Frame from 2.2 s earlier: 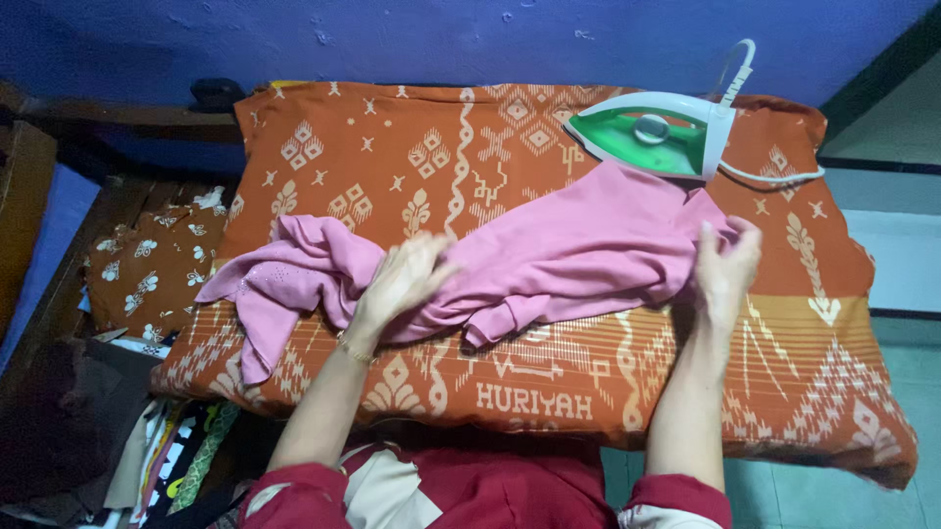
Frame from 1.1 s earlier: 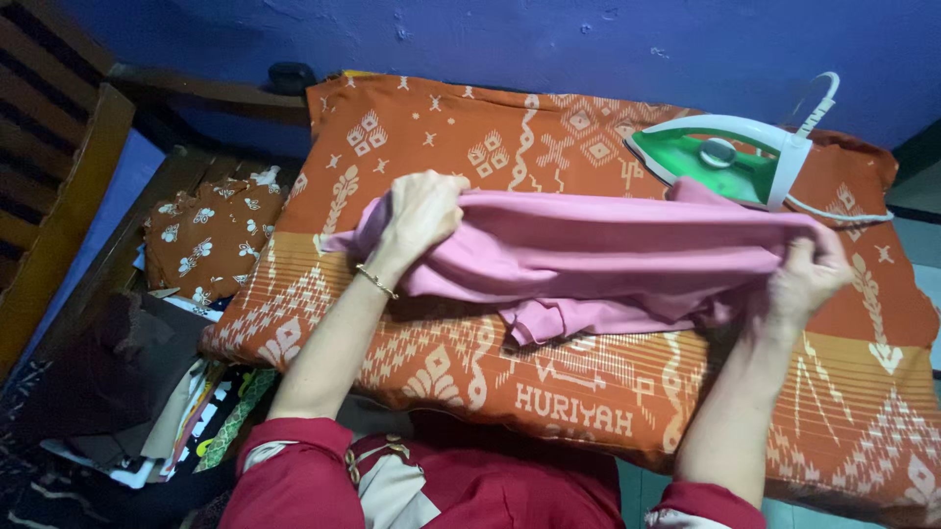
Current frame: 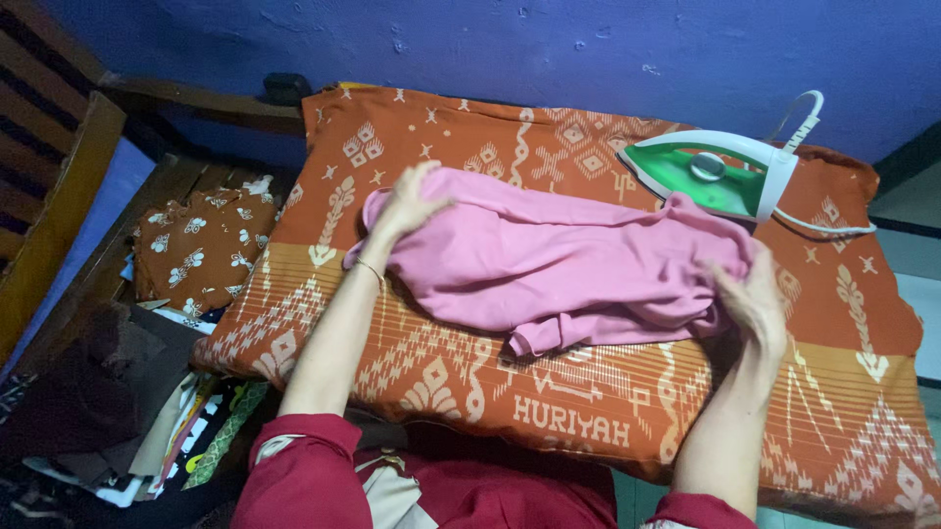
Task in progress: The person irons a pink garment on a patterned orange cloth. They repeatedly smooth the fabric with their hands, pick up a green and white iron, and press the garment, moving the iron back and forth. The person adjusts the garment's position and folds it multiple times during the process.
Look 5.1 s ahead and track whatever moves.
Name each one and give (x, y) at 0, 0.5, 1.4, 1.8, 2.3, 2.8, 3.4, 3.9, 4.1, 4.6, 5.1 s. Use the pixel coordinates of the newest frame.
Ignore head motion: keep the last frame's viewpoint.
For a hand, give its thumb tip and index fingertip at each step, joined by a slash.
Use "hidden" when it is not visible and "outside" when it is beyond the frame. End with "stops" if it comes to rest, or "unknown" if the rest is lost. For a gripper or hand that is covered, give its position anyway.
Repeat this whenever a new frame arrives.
pink garment: (551, 262) (547, 239) (542, 258) (569, 303) (532, 312) (491, 244) (495, 256) (555, 287) (567, 324) (578, 330) (571, 321)
left hand: (453, 203)/(433, 164) (405, 154)/(419, 140) (368, 334)/(388, 332) (463, 311)/(469, 296) (493, 252)/(483, 224) (373, 211)/(375, 200) (366, 230)/(374, 214) (403, 354)/(421, 353) (395, 454)/(414, 462) (470, 272)/(459, 253) (522, 257)/(520, 255)
right hand: (702, 267)/(710, 233) (683, 252)/(696, 216) (747, 297)/(752, 287) (799, 312)/(834, 298) (669, 266)/(682, 234) (652, 156)/(698, 123) (623, 268)/(618, 265) (726, 350)/(723, 340) (725, 396)/(721, 392) (704, 275)/(704, 269) (700, 149)/(702, 126)

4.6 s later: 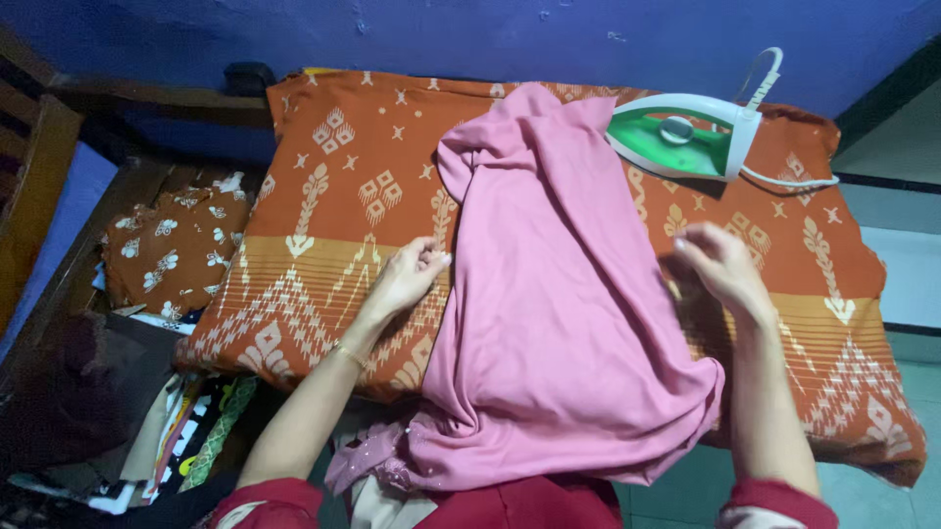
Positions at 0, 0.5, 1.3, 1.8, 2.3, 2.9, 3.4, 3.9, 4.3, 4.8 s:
pink garment: (559, 309) (552, 301) (550, 303) (537, 294) (539, 313) (532, 314) (527, 272) (528, 280) (541, 285) (543, 281)
green and white iron: (681, 137) (678, 135) (724, 151) stops
left hand: (448, 260)/(435, 242) (499, 242)/(497, 239) (458, 219)/(477, 216) (354, 245)/(347, 224) (417, 242)/(390, 218) (470, 219)/(480, 193) (395, 127)/(399, 109) (403, 146)/(387, 110) (375, 252)/(338, 225) (388, 321)/(387, 315)
right hand: (677, 245)/(677, 239) (666, 121)/(666, 98) (619, 263)/(642, 256) (742, 324)/(730, 312) (674, 244)/(671, 228) (595, 192)/(595, 176) (680, 102)/(690, 98) (643, 151)/(662, 124) (687, 265)/(718, 251) (714, 295)/(729, 298)

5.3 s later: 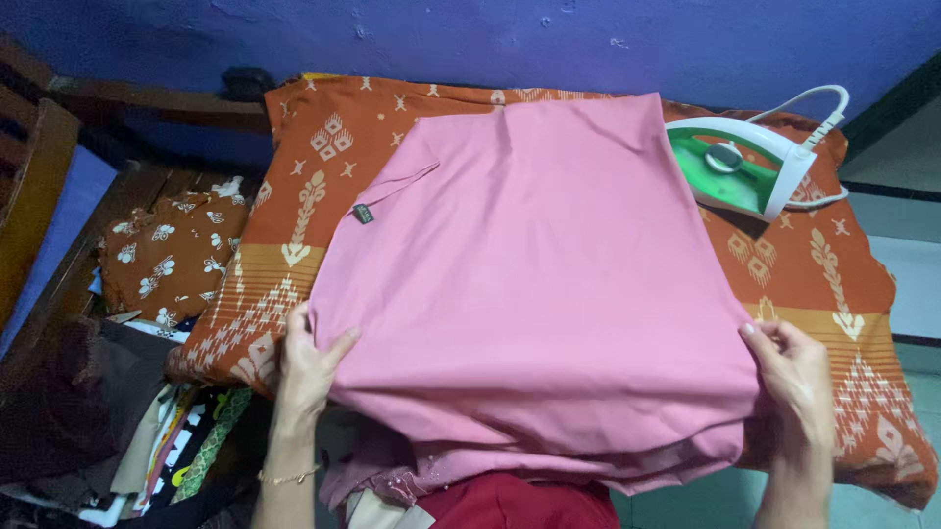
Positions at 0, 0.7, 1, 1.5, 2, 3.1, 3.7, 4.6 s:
pink garment: (537, 294) (533, 300) (533, 294) (520, 293) (512, 291) (523, 298) (514, 294) (507, 293)
green and white iron: (734, 166) (740, 162) (742, 157) (655, 260) (636, 165) (710, 250) (613, 245) (620, 136)
left hand: (358, 333)/(324, 305) (425, 227)/(420, 190) (390, 182)/(365, 155) (380, 192)/(365, 169) (382, 195)/(367, 172) (384, 193)/(370, 169) (383, 195)/(370, 169) (386, 196)/(360, 165)
right hand: (745, 329)/(746, 333) (717, 153)/(741, 137) (728, 124)/(765, 124) (615, 282)/(639, 265) (595, 167)/(615, 159) (678, 222)/(717, 208) (586, 259)/(597, 241) (587, 128)/(621, 123)

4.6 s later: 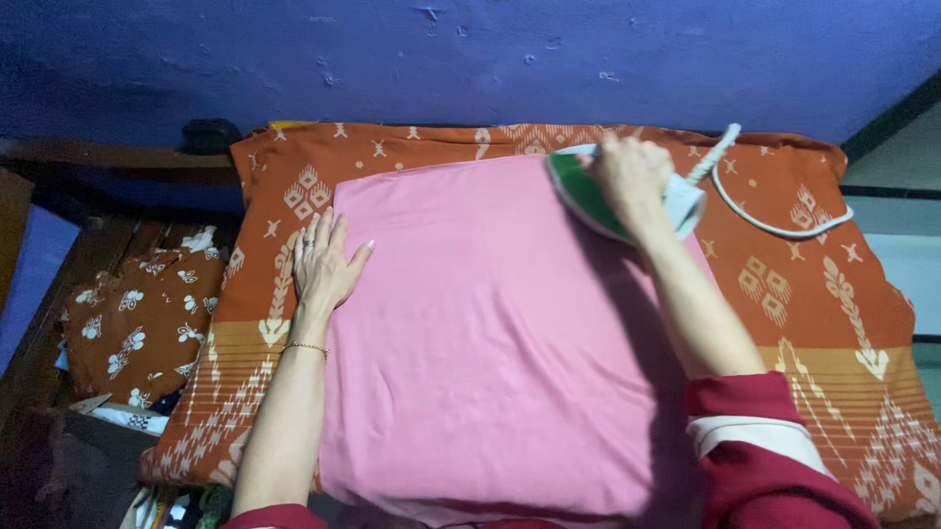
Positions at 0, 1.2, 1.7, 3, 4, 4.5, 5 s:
pink garment: (507, 338) (534, 338) (529, 333) (527, 334) (514, 342) (522, 336) (519, 334)
green and white iron: (625, 194) (552, 337) (503, 200) (445, 217) (666, 195) (728, 287) (721, 213)
left hand: (371, 247)/(340, 215) (355, 239)/(337, 213) (339, 230)/(329, 232) (335, 227)/(332, 224) (400, 271)/(386, 227) (398, 272)/(385, 228) (378, 253)/(363, 231)
right hand: (579, 163)/(614, 157) (497, 330)/(525, 306) (454, 182)/(482, 170) (395, 202)/(418, 186) (622, 162)/(660, 155) (686, 244)/(730, 243) (679, 183)/(719, 176)

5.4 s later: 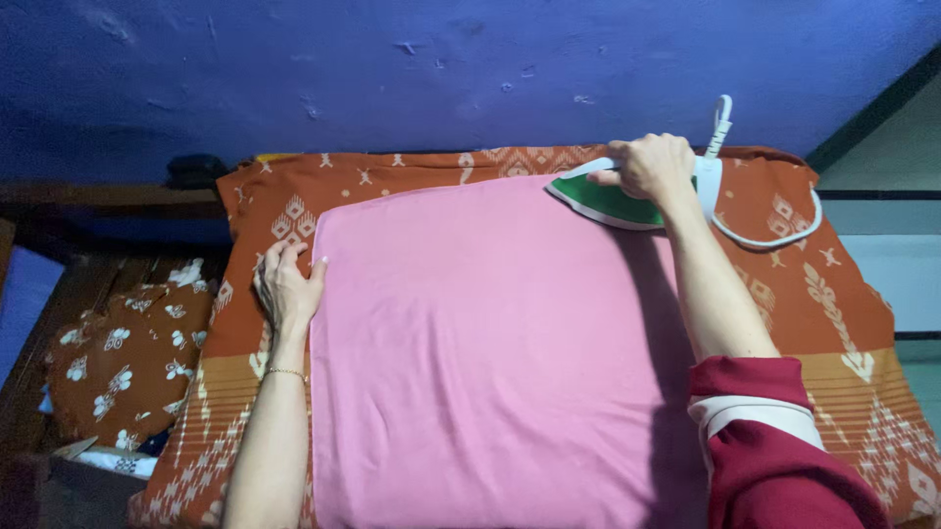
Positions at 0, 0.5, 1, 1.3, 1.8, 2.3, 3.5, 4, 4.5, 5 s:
pink garment: (507, 360) (514, 355) (517, 350) (518, 354) (529, 345) (533, 340) (515, 351) (513, 356) (510, 358) (507, 361)
green and white iron: (637, 193) (506, 200) (401, 216) (393, 237) (407, 312) (401, 307) (411, 273) (484, 224) (593, 232) (532, 338)
left hand: (325, 263)/(304, 248) (321, 259)/(309, 255) (290, 251)/(295, 249) (276, 244)/(286, 243) (308, 256)/(303, 255) (303, 259)/(309, 259) (285, 255)/(292, 254) (324, 272)/(324, 251) stops
right hand: (590, 181)/(612, 155) (458, 200)/(471, 162) (351, 218)/(371, 189) (337, 235)/(358, 209) (351, 314)/(374, 286) (345, 307)/(368, 282) (359, 262)/(380, 245) (435, 208)/(456, 177) (542, 208)/(572, 190) (477, 337)/(502, 307)

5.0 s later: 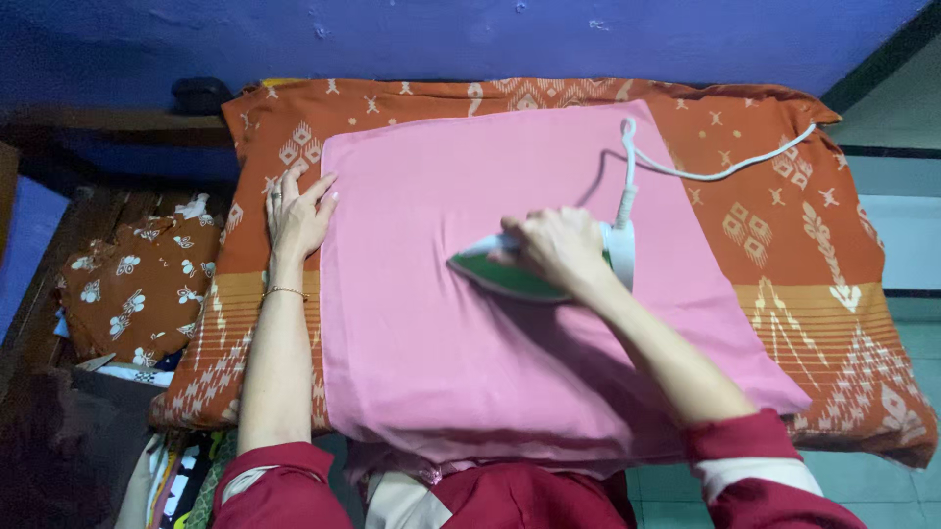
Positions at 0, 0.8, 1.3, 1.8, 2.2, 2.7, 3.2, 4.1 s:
green and white iron: (544, 262) (699, 303) (707, 205) (679, 133) (569, 141) (601, 153) (705, 167) (548, 233)
right hand: (491, 259)/(515, 232) (648, 270)/(693, 268) (663, 166)/(705, 166) (631, 117)/(662, 90) (518, 134)/(540, 106) (555, 128)/(587, 115) (666, 131)/(704, 129) (493, 219)/(524, 198)

